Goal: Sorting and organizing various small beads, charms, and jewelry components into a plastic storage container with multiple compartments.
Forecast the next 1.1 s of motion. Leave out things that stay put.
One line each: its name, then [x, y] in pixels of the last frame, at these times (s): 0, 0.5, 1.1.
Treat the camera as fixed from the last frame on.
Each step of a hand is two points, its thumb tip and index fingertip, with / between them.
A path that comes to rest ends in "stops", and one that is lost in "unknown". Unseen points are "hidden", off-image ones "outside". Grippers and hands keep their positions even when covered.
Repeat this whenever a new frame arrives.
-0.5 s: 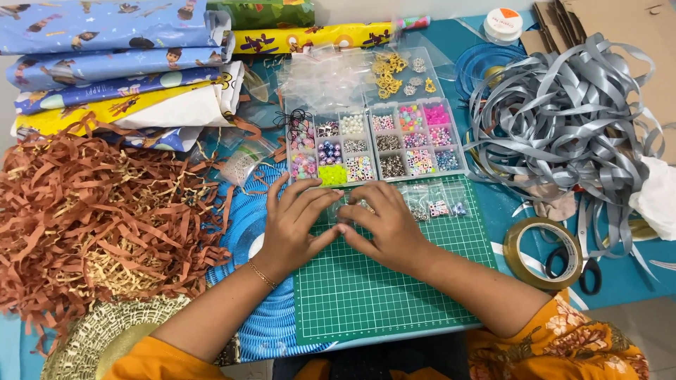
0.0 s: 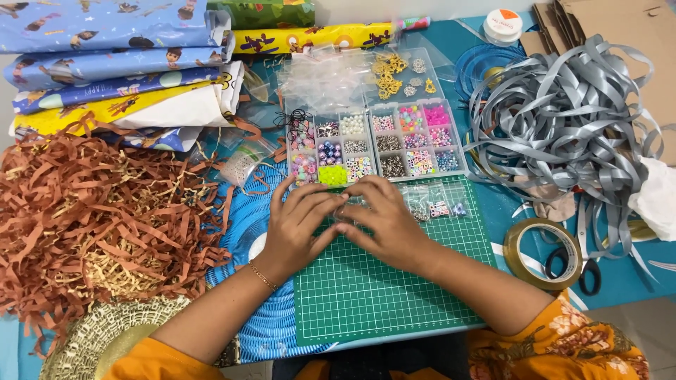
small clear bag of beads and yellow charms: [346, 207] [365, 211] [352, 210]
right hand: [338, 225]/[338, 215] [384, 207]/[386, 205] [347, 221]/[351, 218]

